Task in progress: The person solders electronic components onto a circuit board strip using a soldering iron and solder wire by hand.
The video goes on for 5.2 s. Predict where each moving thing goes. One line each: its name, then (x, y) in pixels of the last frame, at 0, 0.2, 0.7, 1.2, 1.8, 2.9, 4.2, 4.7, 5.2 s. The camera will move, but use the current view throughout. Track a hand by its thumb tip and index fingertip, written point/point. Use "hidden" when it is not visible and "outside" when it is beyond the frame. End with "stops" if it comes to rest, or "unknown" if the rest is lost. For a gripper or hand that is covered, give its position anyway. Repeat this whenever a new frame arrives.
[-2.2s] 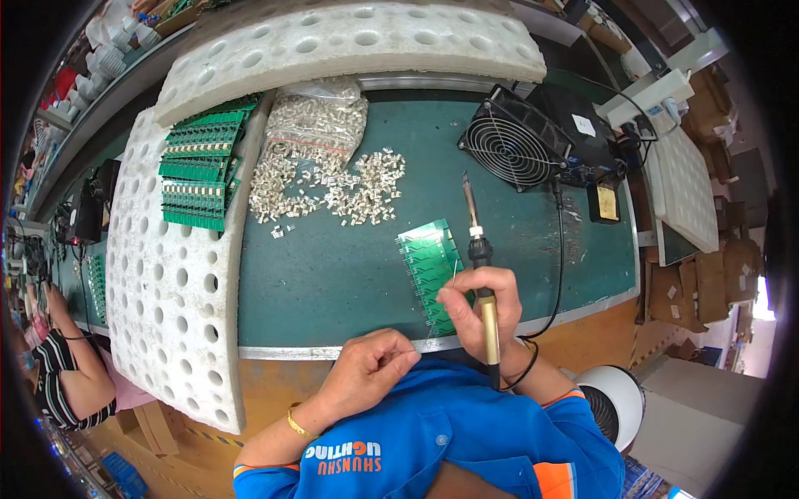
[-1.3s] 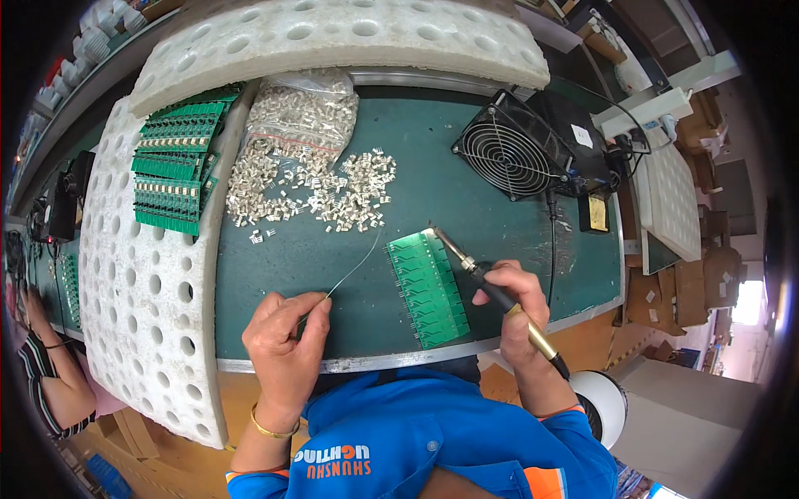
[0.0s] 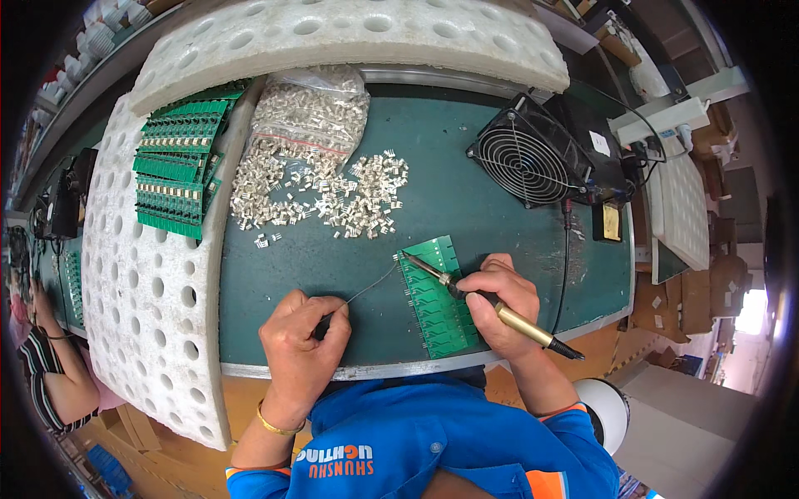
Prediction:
soldering iron with gold and black handle: (489, 301) (489, 300) (489, 300) (488, 305) (486, 311) (485, 306) (474, 323) (477, 319) hidden

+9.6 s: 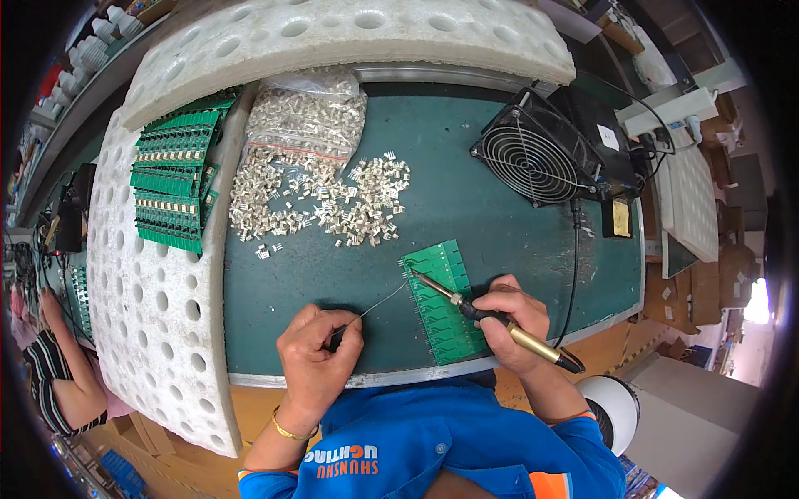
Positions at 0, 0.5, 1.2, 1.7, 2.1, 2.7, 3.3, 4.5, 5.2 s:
soldering iron with gold and black handle: (497, 318) (496, 319) (494, 330) (491, 336) (490, 338) (494, 338) (498, 332) stops
right hand: (475, 323)/(479, 304) (475, 323)/(479, 304) (472, 333)/(478, 313) (466, 342)/(476, 319) (464, 347)/(476, 321) (469, 340)/(480, 319) (477, 335)/(486, 318) stops

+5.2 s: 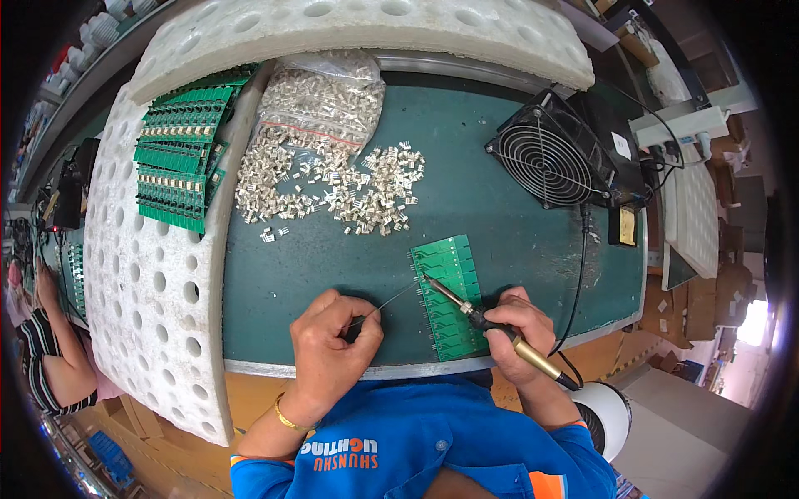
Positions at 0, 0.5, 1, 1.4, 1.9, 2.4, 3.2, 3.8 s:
soldering iron with gold and black handle: (502, 329) (502, 334) (499, 339) (499, 341) (496, 345) (500, 344) stops
right hand: (484, 332)/(491, 316) (483, 335)/(491, 318) (480, 341)/(490, 323) (480, 341)/(490, 324) (475, 346)/(486, 328) (478, 341)/(491, 325) (481, 339)/(490, 326) (484, 338)/(492, 325)

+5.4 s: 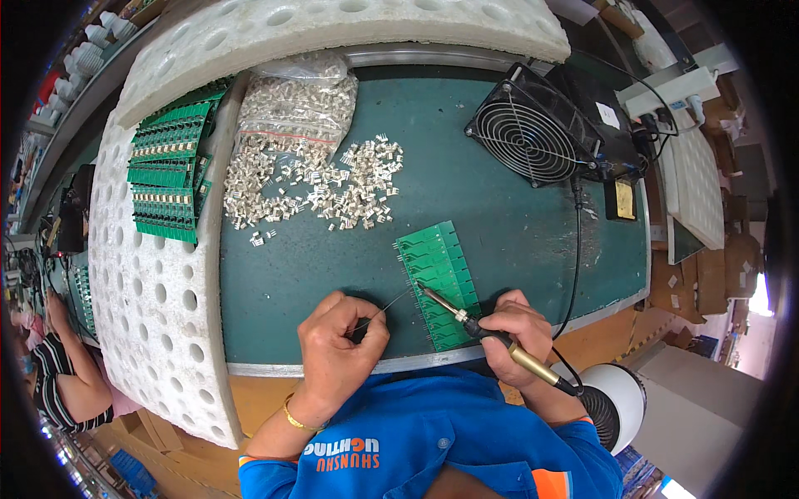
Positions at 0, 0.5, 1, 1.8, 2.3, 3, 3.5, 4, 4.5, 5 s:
soldering iron with gold and black handle: (498, 337) (495, 344) (486, 355) (488, 356) (502, 340) (502, 332) (501, 334) stops
right hand: (478, 337)/(487, 321) (472, 344)/(483, 326) (460, 361)/(476, 335) (461, 358)/(475, 335) (482, 339)/(488, 325) stops

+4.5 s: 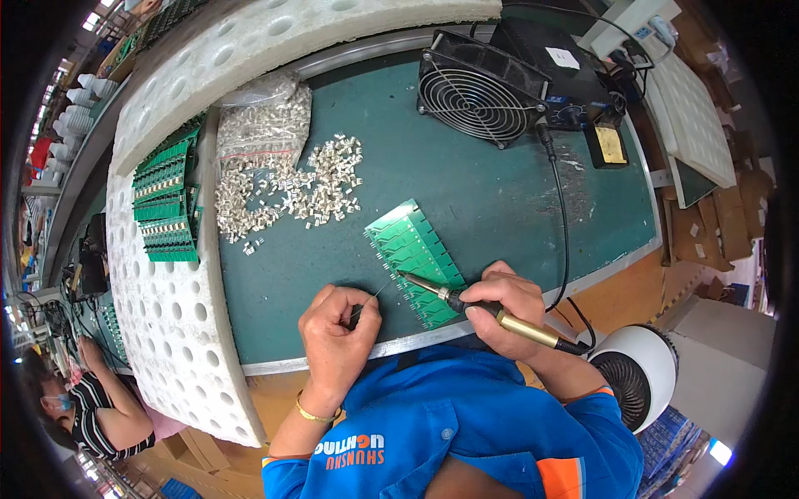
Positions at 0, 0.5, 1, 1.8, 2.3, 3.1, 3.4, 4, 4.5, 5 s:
soldering iron with gold and black handle: (488, 308) (487, 310) (486, 313) (489, 319) (487, 319) (474, 343) (484, 338) (487, 316) (489, 313) (496, 315)

